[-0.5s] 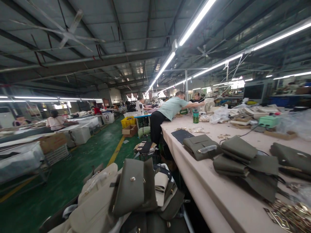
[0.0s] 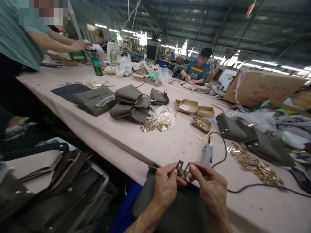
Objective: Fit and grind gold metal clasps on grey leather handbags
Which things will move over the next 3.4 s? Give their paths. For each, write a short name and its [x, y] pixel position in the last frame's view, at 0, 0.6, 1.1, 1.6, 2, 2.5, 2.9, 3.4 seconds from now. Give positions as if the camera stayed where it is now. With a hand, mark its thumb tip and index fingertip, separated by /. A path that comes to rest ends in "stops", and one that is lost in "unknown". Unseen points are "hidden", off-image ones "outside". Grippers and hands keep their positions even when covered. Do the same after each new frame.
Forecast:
gold rectangular clasp plate: [188, 170] [178, 164] [178, 164] [178, 166] [179, 167] [178, 166] [178, 168] [179, 169]
right hand: [191, 165]/[190, 164] [181, 164]/[181, 162] [182, 163]/[181, 161] [180, 162]/[179, 159] [180, 161]/[179, 160] [180, 163]/[175, 159] [181, 165]/[175, 162] [181, 168]/[180, 168]

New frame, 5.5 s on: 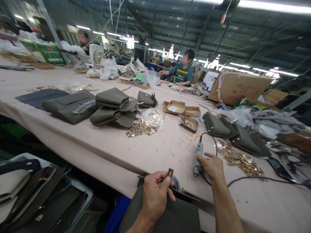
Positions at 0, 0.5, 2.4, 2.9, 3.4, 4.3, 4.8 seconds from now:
grey leather handbag: [168, 212] [175, 209] hidden hidden [180, 196] [170, 218] [169, 222]
grey corded electric screwdriver: [198, 157] [216, 161] [221, 152] [223, 153] [223, 152] [220, 171] [212, 172]
right hand: [196, 153]/[203, 152] [215, 150]/[210, 151] [219, 143]/[223, 146] [220, 142]/[224, 146] [222, 142]/[227, 146] [204, 156]/[211, 159] [187, 159]/[194, 160]

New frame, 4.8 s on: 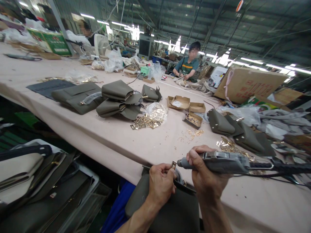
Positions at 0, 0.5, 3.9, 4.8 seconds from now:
grey leather handbag: [170, 207] [169, 209] [182, 188] [168, 207]
grey corded electric screwdriver: [216, 163] [211, 155] [231, 149] [220, 176]
left hand: [175, 168]/[177, 175] [176, 168]/[176, 174] [178, 165]/[178, 165] [176, 170]/[181, 171]
right hand: [191, 151]/[197, 153] [183, 152]/[191, 154] [234, 141]/[239, 144] [201, 159]/[209, 160]

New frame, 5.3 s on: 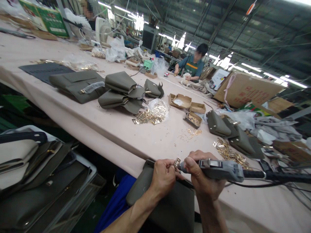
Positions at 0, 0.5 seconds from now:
gold rectangular clasp plate: [177, 162] [177, 171]
right hand: [186, 160]/[191, 163] [192, 171]/[200, 169]

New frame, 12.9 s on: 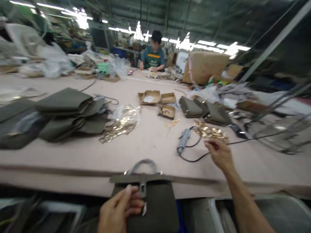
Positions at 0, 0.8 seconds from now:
grey leather handbag: [146, 204] [134, 219]
gold rectangular clasp plate: [143, 189] [141, 206]
small gold clasp piece: [207, 140] [141, 197]
left hand: [138, 189]/[139, 193] [143, 200]/[148, 198]
right hand: [204, 145]/[204, 144] [140, 195]/[141, 197]

